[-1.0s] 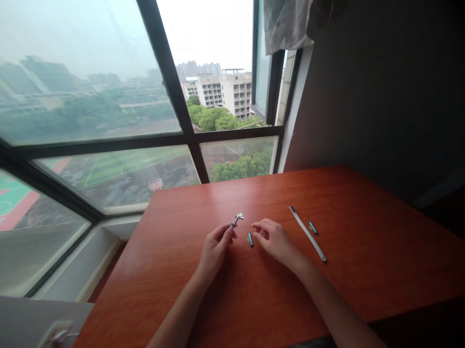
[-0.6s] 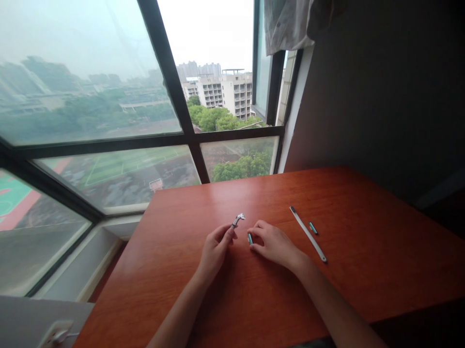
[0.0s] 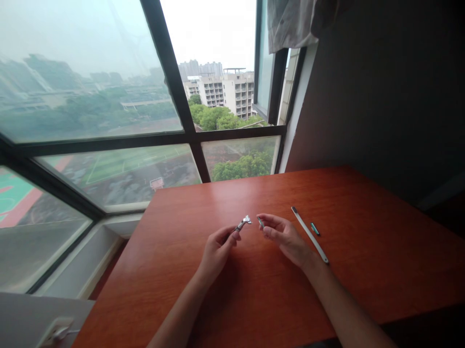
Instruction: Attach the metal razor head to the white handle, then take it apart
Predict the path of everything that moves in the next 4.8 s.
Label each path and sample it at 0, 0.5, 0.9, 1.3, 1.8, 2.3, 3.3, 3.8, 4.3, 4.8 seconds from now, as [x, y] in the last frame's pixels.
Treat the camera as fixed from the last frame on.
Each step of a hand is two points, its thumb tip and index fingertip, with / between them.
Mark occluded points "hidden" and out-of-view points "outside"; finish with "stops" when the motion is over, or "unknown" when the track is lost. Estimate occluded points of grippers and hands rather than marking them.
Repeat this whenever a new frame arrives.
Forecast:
silver metal razor handle: [239, 227] [246, 232] [246, 233] [246, 233] [246, 233] [246, 233] [245, 232] [246, 232] [245, 230] [249, 237]
left hand: [238, 235]/[242, 229] [245, 240]/[248, 236] [245, 240]/[249, 235] [247, 240]/[250, 235] [247, 241]/[251, 235] [247, 241]/[251, 234] [245, 240]/[248, 238] [245, 240]/[248, 239] [245, 238]/[246, 233] [252, 240]/[256, 242]
right hand: [264, 230]/[259, 218] [268, 228]/[260, 218] [267, 230]/[258, 217] [265, 231]/[257, 218] [265, 232]/[257, 218] [264, 234]/[255, 219] [262, 230]/[255, 217] [260, 232]/[255, 218] [260, 231]/[256, 216] [253, 237]/[250, 237]

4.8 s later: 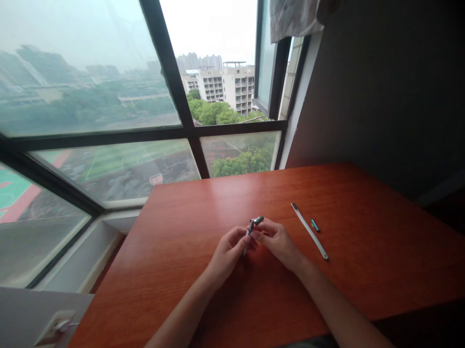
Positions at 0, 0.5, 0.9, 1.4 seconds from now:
silver metal razor handle: [248, 234] [285, 223] [293, 219] [290, 215]
teal and metal razor head: [258, 220] [275, 205] [285, 210] [285, 210]
right hand: [252, 234]/[249, 234] [282, 218]/[283, 219] [294, 221]/[295, 225] [269, 219]/[265, 221]

